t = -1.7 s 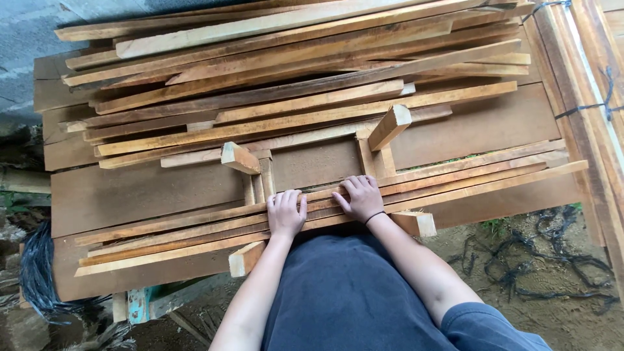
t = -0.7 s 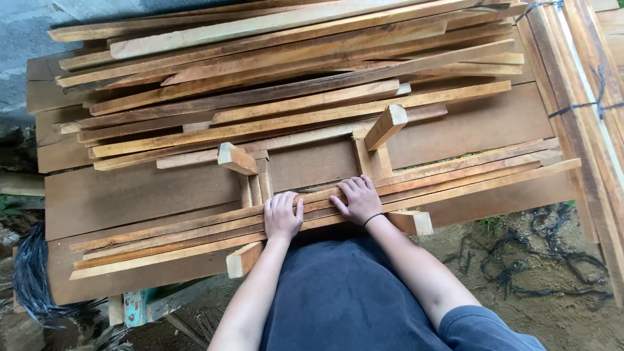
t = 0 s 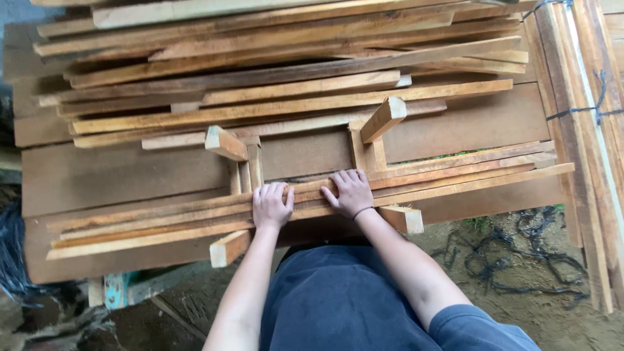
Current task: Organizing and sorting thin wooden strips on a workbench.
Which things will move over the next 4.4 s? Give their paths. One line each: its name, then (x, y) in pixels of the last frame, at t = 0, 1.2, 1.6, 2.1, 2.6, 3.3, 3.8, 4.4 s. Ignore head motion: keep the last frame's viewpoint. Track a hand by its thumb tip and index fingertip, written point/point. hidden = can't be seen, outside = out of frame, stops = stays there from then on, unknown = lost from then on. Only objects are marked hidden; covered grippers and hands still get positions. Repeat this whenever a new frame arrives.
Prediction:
left hand: (293, 190)/(286, 186) (296, 187)/(289, 184) (296, 188)/(289, 184) (296, 189)/(288, 185) (295, 188)/(288, 185) (295, 189)/(288, 183) (286, 218)/(295, 230) (275, 194)/(284, 204)
right hand: (323, 189)/(332, 178) (326, 188)/(332, 174) (326, 187)/(332, 173) (326, 189)/(332, 175) (326, 188)/(333, 175) (325, 189)/(332, 175) (317, 201)/(327, 174) (324, 217)/(316, 176)

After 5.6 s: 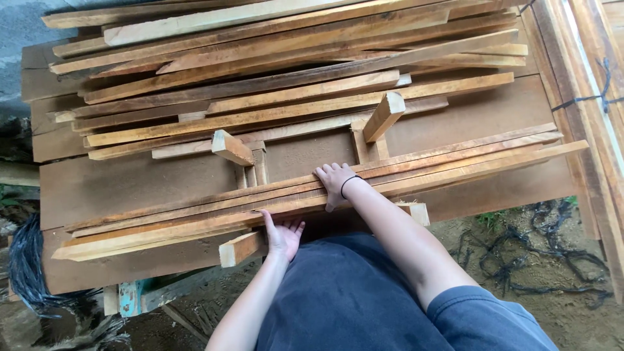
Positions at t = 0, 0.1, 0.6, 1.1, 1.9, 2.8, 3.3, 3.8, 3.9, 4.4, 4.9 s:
pale thin wooden strip: (320, 202) (319, 202) (317, 208) (316, 178) (323, 174) (323, 188) (325, 203) (322, 209) (322, 212) (323, 203) (325, 209)
long orange wooden strip: (313, 195) (313, 195) (311, 197) (310, 172) (315, 167) stops
reddish-tan wooden strip: (317, 186) (317, 186) (315, 192) (314, 163) (318, 157) stops
mottled brown wooden strip: (312, 179) (312, 180) (310, 186) (308, 155) (313, 150) stops
left hand: (259, 206)/(283, 209) (263, 204)/(284, 208) (282, 195)/(291, 200) (276, 161)/(289, 171) (302, 200)/(288, 179) (289, 204)/(286, 193) (310, 210)/(300, 203) (312, 216)/(296, 215) (308, 209)/(296, 218) (305, 208)/(292, 208) (303, 223)/(296, 213)
right hand: (329, 208)/(320, 173) (329, 210)/(321, 173) (333, 214)/(318, 178) (330, 187)/(316, 146) (343, 197)/(342, 167) (345, 193)/(344, 180) (333, 201)/(345, 196) (330, 214)/(344, 203) (330, 211)/(344, 208) (331, 206)/(341, 194) (338, 216)/(343, 201)

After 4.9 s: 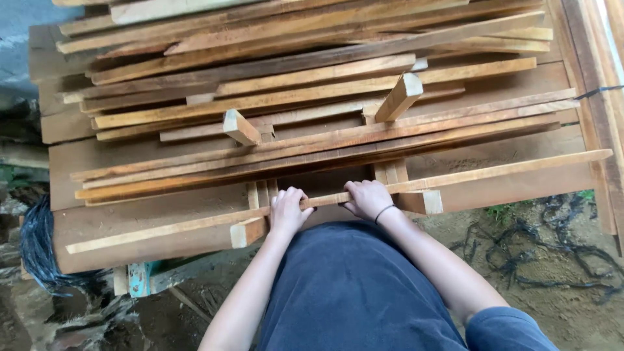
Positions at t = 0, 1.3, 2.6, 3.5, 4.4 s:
left hand: (311, 212)/(305, 202) (309, 215)/(299, 200) (301, 192)/(291, 181) (307, 189)/(294, 183) (305, 179)/(290, 182)
right hand: (346, 206)/(352, 191) (348, 205)/(351, 191) (341, 188)/(347, 164) (341, 186)/(349, 170) (338, 175)/(350, 174)

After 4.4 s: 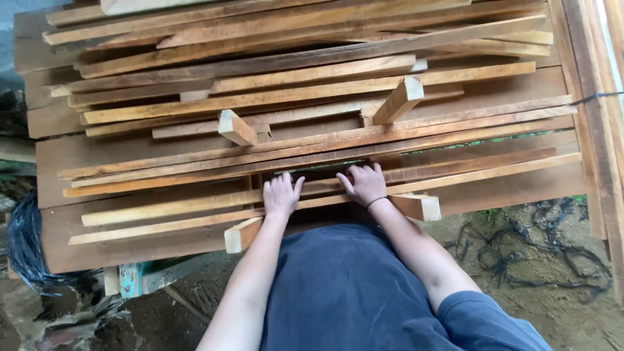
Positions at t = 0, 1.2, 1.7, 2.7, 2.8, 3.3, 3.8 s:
long orange wooden strip: (320, 157) (321, 155) (322, 173) (324, 198) (323, 199) (320, 198) (323, 203)
left hand: (304, 180)/(288, 182) (302, 175)/(298, 155) (302, 185)/(300, 173) (304, 212)/(304, 200) (300, 213)/(301, 201) (297, 212)/(302, 194) (301, 219)/(305, 201)
right hand: (337, 176)/(350, 174) (342, 166)/(346, 144) (350, 179)/(350, 164) (352, 204)/(349, 193) (354, 205)/(352, 193) (360, 201)/(353, 183) (362, 206)/(356, 186)

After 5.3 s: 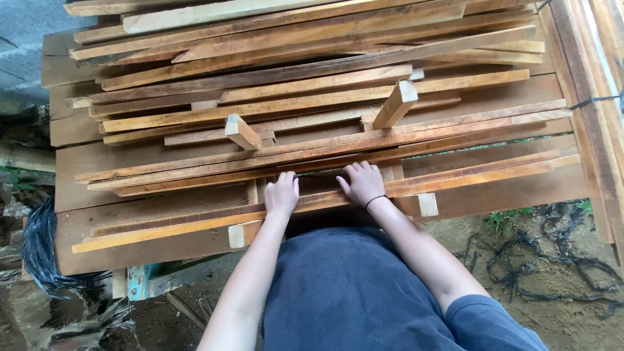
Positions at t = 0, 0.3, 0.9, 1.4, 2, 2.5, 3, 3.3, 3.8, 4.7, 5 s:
bowed orange wooden strip: (330, 164) (327, 163) (326, 185) (325, 185) (328, 193) stops
reddish-tan wooden strip: (329, 150) (329, 150) (329, 150) (329, 150) (329, 150) (329, 150) (329, 150) (329, 150) (329, 150) (325, 158) (326, 168)
left hand: (297, 180)/(293, 175) (298, 182)/(290, 163) (302, 182)/(290, 187) (293, 181)/(286, 189) (298, 197)/(294, 191) (299, 199)/(293, 190) (298, 206)/(294, 195) (307, 207)/(298, 196) (301, 215)/(295, 195) (305, 177)/(288, 155) (306, 177)/(295, 164)
right hand: (339, 178)/(346, 172) (337, 179)/(343, 157) (333, 179)/(347, 177) (338, 175)/(352, 178) (344, 191)/(346, 181) (341, 192)/(345, 179) (342, 198)/(345, 183) (340, 200)/(346, 186) (349, 207)/(350, 186) (334, 176)/(348, 145) (336, 173)/(345, 153)

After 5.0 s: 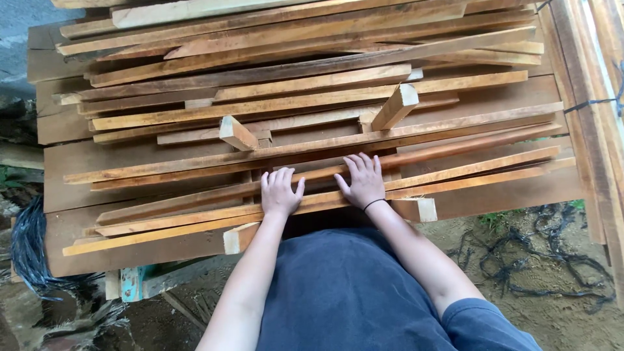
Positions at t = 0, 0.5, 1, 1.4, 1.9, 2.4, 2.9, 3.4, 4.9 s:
reddish-tan wooden strip: (325, 173) (324, 182) (325, 190) (323, 183) (325, 183) (325, 186) (325, 191) (324, 190) (329, 185)
left hand: (304, 180)/(293, 168) (303, 180)/(293, 176) (302, 182)/(295, 192) (299, 182)/(292, 182) (300, 183)/(292, 182) (296, 182)/(293, 187) (296, 179)/(291, 190) (302, 180)/(292, 162) (306, 180)/(299, 185)
right hand: (335, 177)/(344, 157) (333, 178)/(343, 168) (332, 180)/(349, 179) (333, 179)/(346, 174) (334, 177)/(347, 174) (339, 175)/(347, 179) (335, 177)/(345, 185) (334, 177)/(343, 155) (340, 180)/(347, 176)

